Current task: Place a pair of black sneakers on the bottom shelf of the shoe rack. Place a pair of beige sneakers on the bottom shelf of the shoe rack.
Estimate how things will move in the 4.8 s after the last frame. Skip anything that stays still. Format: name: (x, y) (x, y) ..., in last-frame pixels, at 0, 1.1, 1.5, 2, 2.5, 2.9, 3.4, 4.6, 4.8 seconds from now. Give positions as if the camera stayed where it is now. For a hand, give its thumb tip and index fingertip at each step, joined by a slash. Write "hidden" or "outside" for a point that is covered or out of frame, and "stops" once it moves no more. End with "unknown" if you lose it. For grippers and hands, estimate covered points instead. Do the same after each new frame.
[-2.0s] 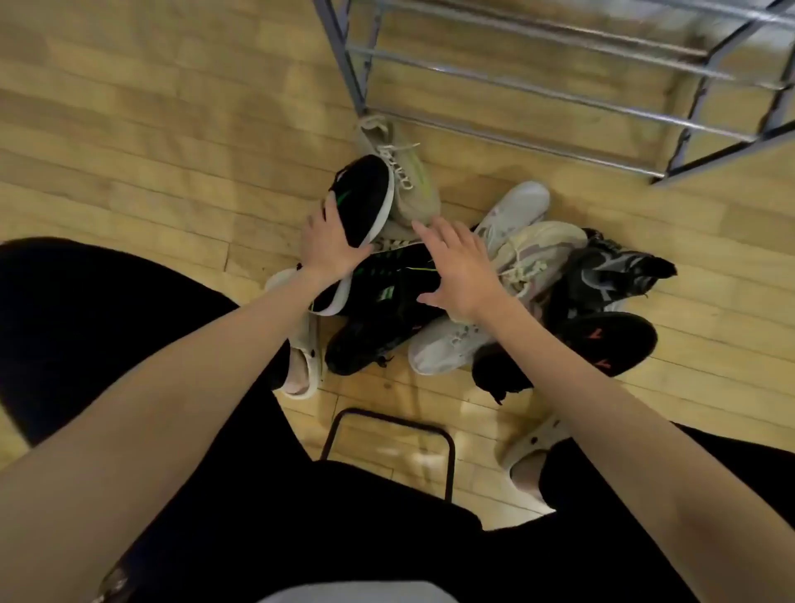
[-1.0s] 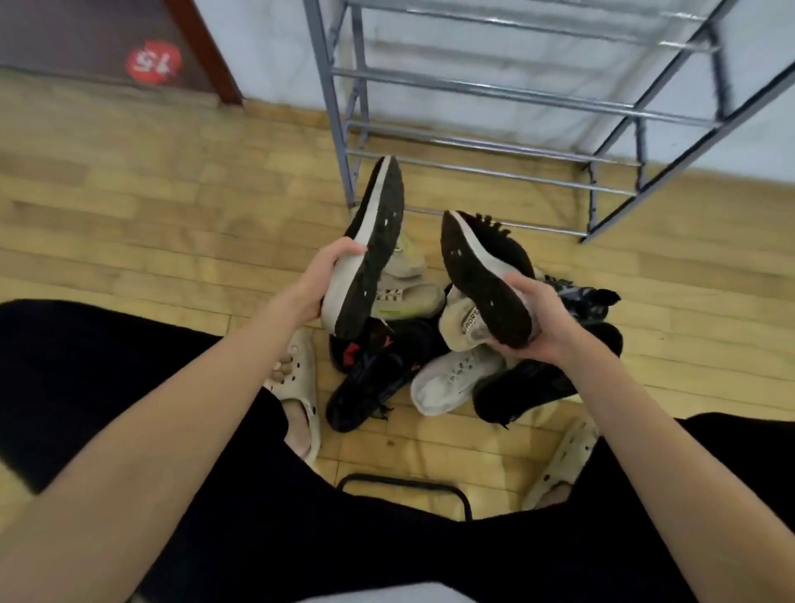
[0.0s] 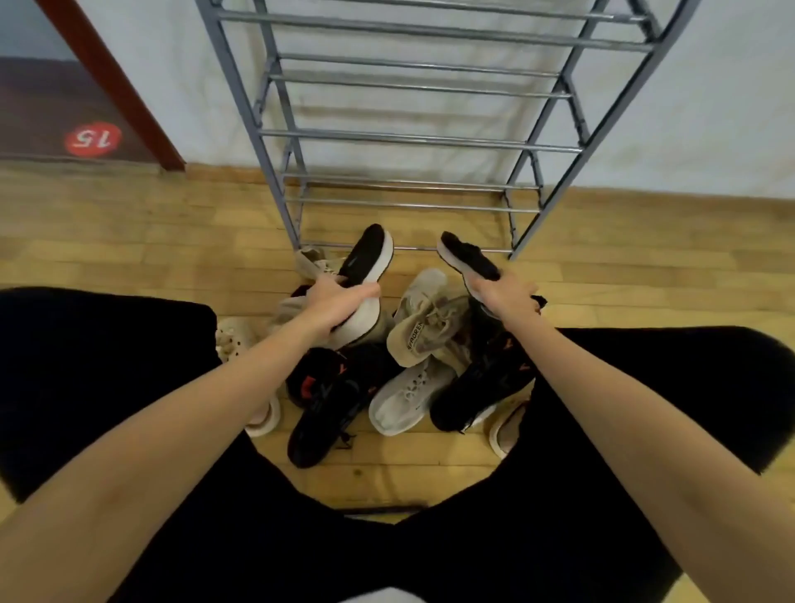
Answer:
black sneaker with green accents: (361, 276) (415, 210) (412, 216) stops
black sneaker with green accents: (473, 267) (482, 213) (483, 220) stops
beige knit sneaker: (356, 327) (356, 327) (356, 327) (356, 327) (356, 327) (332, 329) (318, 309) (280, 295) (283, 285)
beige knit sneaker: (316, 265) (316, 265) (316, 265) (316, 265) (316, 265) (316, 265) (316, 265) (360, 254) (378, 260)
left hand: (380, 285)/(360, 285) (428, 231)/(406, 222) (402, 260)/(392, 245) (355, 305)/(355, 297) (306, 337)/(294, 308) (304, 354)/(309, 307) (300, 319)/(302, 316) (270, 311)/(283, 308) (273, 302)/(288, 299)
right hand: (469, 272)/(492, 283) (478, 241)/(496, 229) (466, 269)/(478, 256) (444, 304)/(460, 288) (359, 340)/(365, 307) (352, 327)/(371, 305) (398, 288)/(400, 280) (388, 264)/(386, 266) (415, 267)/(408, 272)

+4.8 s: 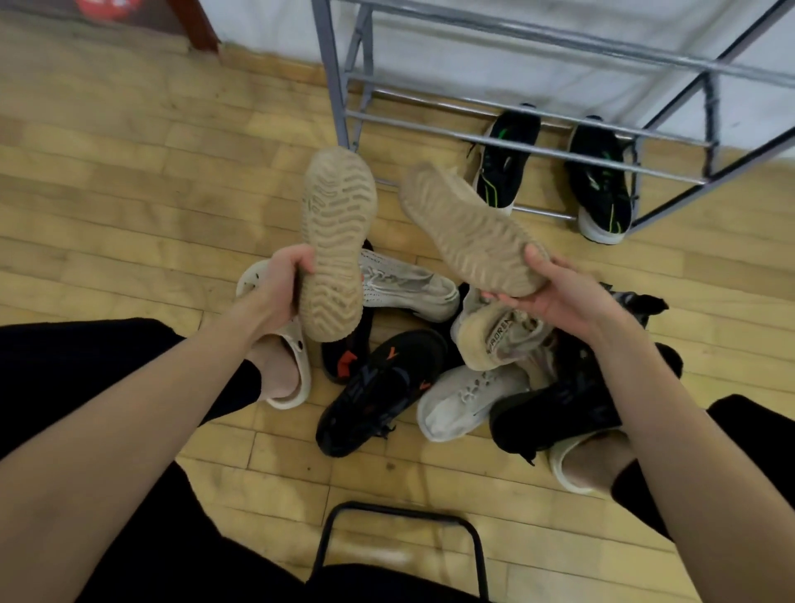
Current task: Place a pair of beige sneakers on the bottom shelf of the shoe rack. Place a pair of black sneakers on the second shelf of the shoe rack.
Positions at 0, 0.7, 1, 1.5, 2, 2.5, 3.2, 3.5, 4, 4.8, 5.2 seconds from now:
beige knit sneaker: (335, 244) (346, 245) (325, 242) (340, 265) (317, 271) (370, 202) (388, 140) (392, 148) stops
beige knit sneaker: (472, 230) (481, 264) (425, 305) (415, 292) (405, 258) (457, 197) (440, 154) stops
chunky beige sneaker with lettering: (499, 333) (499, 333) (499, 333) (499, 333) (499, 333) (499, 333) (499, 333) (499, 333) (499, 333) (521, 318) (517, 316)
left hand: (322, 270)/(338, 261) (351, 275)/(354, 274) (339, 277)/(327, 255) (368, 293)/(321, 280) (338, 288)/(297, 274) (375, 213)/(357, 207) (400, 151)/(374, 144) (369, 205)/(358, 199) (408, 280)/(414, 283) (505, 341)/(479, 325) (502, 343)/(481, 327)
right hand: (524, 250)/(506, 251) (539, 298)/(530, 285) (479, 308)/(456, 301) (422, 267)/(503, 225) (385, 255)/(425, 268) (466, 193)/(454, 199) (460, 155)/(443, 159) (444, 201)/(449, 182) (510, 274)/(513, 249) (571, 393)/(638, 380) (531, 388)/(627, 413)

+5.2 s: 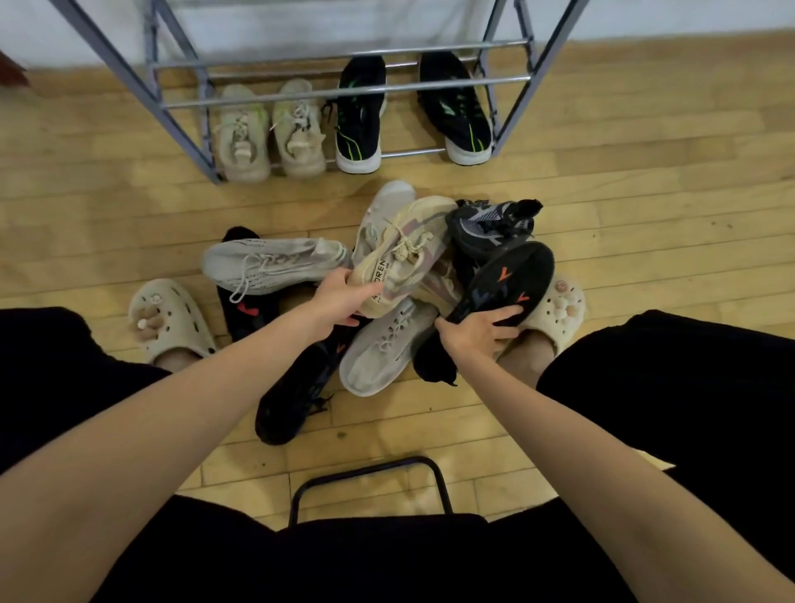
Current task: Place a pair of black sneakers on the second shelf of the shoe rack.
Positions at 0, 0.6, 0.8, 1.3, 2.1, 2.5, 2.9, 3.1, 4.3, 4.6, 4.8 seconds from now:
black sneaker with orange marks: (302, 388) (302, 388) (302, 388) (302, 388) (307, 356) (253, 328) (249, 288) (245, 287) (216, 202) (200, 103) (204, 130)
black sneaker with orange marks: (484, 311) (498, 288) (494, 290) (451, 299) (404, 303) (393, 290) (398, 276) (404, 296) (393, 180) (340, 173) (349, 191)
chunky beige sneaker with lettering: (402, 255) (404, 255) (402, 257) (374, 272) stops
left hand: (385, 282)/(369, 275) (371, 294)/(365, 286) (370, 296)/(359, 291) (332, 296)/(333, 288) (328, 388)/(281, 345) (264, 314)/(270, 315) (219, 296)/(239, 284) (217, 310)/(223, 305) (238, 195)/(241, 197) (224, 96)/(189, 60) (226, 119)/(194, 98)
right hand: (432, 316)/(520, 309) (522, 308)/(480, 274) (517, 311)/(490, 290) (477, 296)/(441, 300) (405, 303)/(393, 308) (386, 298)/(383, 293) (398, 282)/(387, 276) (432, 276)/(408, 300) (401, 156)/(387, 187) (395, 112)/(381, 110) (326, 175)/(349, 173)

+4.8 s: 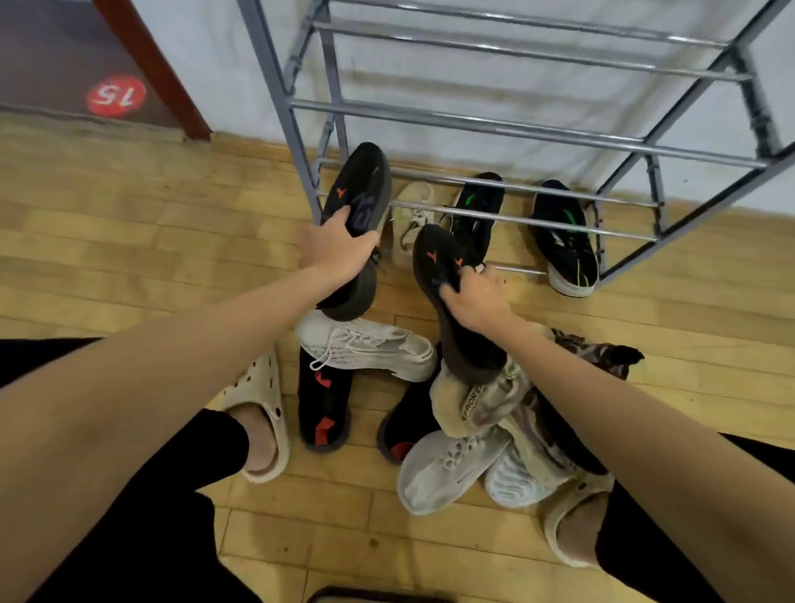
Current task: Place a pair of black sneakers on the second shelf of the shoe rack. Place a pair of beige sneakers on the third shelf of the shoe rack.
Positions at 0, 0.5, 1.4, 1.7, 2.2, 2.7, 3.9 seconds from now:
black sneaker with orange marks: (354, 229) (357, 236) (366, 143) (360, 153) stops
black sneaker with orange marks: (457, 302) (461, 304) (447, 163) (443, 159) (443, 166) stops
chunky beige sneaker with lettering: (478, 395) (478, 395) (478, 395) (478, 395) (478, 395) (502, 376) (452, 334)
chunky beige sneaker with lettering: (537, 441) (537, 441) (537, 441) (537, 441) (537, 441) (535, 441) (519, 409)
left hand: (379, 228)/(353, 201) (368, 254)/(348, 212) (384, 155)/(366, 142) (373, 165)/(363, 152) (383, 305)/(378, 282) (487, 434)/(461, 373) (452, 381)/(418, 344)
right hand: (443, 286)/(462, 286) (445, 312)/(467, 282) (425, 168)/(456, 149) (423, 194)/(448, 162) (470, 320)/(480, 280) (539, 414)/(555, 387) (530, 418)/(522, 403)

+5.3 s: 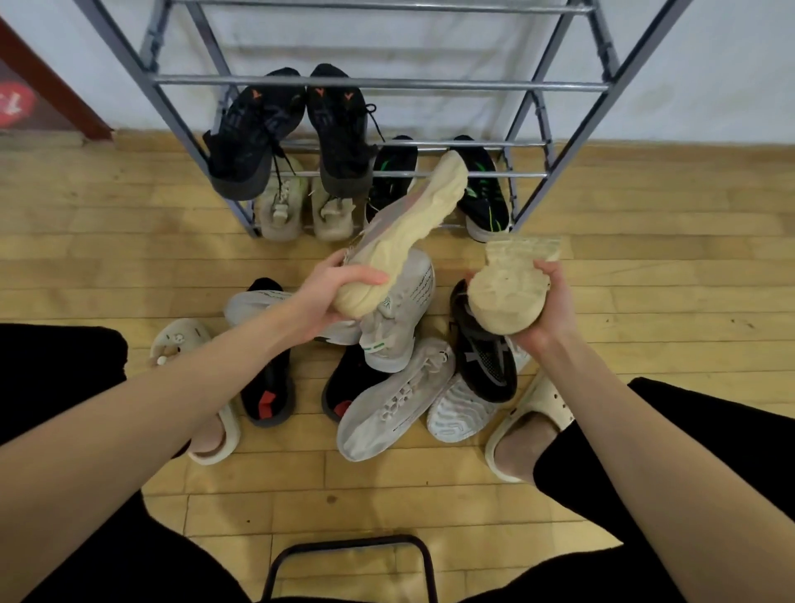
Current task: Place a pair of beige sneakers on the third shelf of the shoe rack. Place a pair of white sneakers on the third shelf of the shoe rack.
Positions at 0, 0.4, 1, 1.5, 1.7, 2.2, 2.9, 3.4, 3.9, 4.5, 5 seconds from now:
chunky beige sneaker with lettering: (400, 234) (418, 156) (427, 99) (432, 116) stops
chunky beige sneaker with lettering: (512, 286) (529, 172) (511, 114) (511, 121) stops
white sneaker with green heel tab: (276, 311) (276, 311) (276, 311) (276, 311) (276, 311) (276, 311) (291, 313) (263, 270) (323, 260) (381, 265) (346, 184)
white sneaker with green heel tab: (397, 311) (397, 311) (397, 311) (397, 311) (397, 311) (397, 311) (403, 302) (420, 278) (437, 274) (452, 272) (419, 163)
left hand: (387, 283)/(382, 256) (440, 205)/(388, 165) (466, 125)/(419, 127) (441, 159)/(438, 158) (423, 206)/(425, 195) (297, 334)/(293, 311) (329, 348)/(335, 279) (280, 307)/(285, 227) (277, 301)/(374, 293) (324, 318)/(395, 229) (334, 206)/(319, 198)
right hand: (525, 262)/(497, 261) (502, 182)/(539, 159) (481, 119)/(518, 121) (495, 158)/(514, 145) (485, 210)/(502, 187) (396, 334)/(415, 300) (378, 312)/(406, 311) (432, 290)/(409, 270) (458, 286)/(418, 262) (458, 270)/(412, 248) (415, 210)/(386, 164)

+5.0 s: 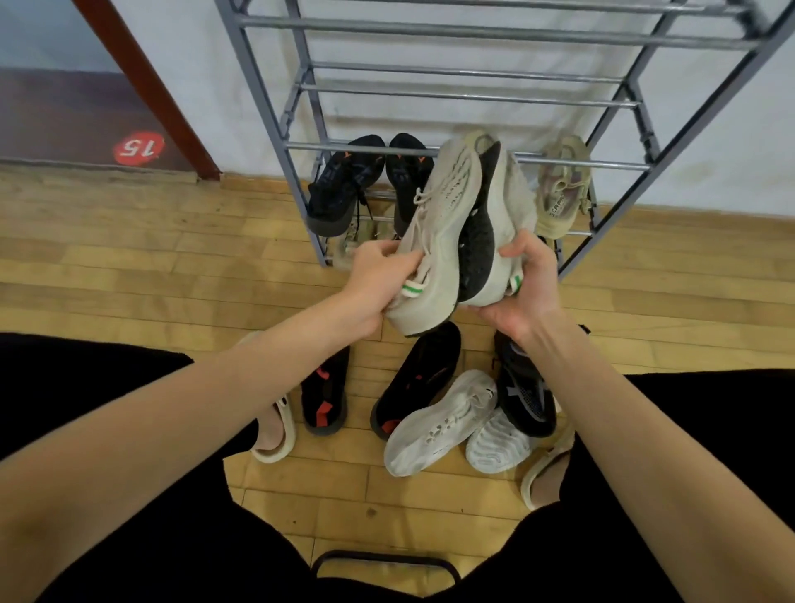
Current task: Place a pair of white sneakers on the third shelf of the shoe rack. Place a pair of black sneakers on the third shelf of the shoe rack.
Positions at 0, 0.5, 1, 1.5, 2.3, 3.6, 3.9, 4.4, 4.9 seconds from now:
white sneaker with green heel tab: (435, 234) (353, 156) (335, 106) (332, 95) (330, 116) stops
white sneaker with green heel tab: (497, 224) (446, 167) (416, 105) (390, 94) (391, 118) stops
black sneaker with red tabs: (325, 388) (325, 388) (325, 388) (325, 388) (325, 388) (323, 356) (317, 335) (362, 323) (466, 186)
black sneaker with red tabs: (416, 378) (416, 378) (416, 378) (416, 378) (416, 378) (418, 370) (422, 349) (501, 359) (614, 240)
left hand: (424, 249)/(407, 242) (323, 163)/(328, 144) (309, 105)/(319, 112) (306, 93)/(314, 102) (328, 216)/(326, 208) (354, 391)/(300, 376) (341, 329)/(314, 346) (378, 317)/(356, 320) (489, 207)/(440, 219)
right hand: (492, 258)/(469, 222) (417, 205)/(447, 176) (394, 138)/(416, 131) (372, 119)/(384, 115) (401, 261)/(407, 226) (374, 388)/(440, 375) (406, 325)/(418, 344) (482, 338)/(495, 352) (568, 258)/(612, 230)

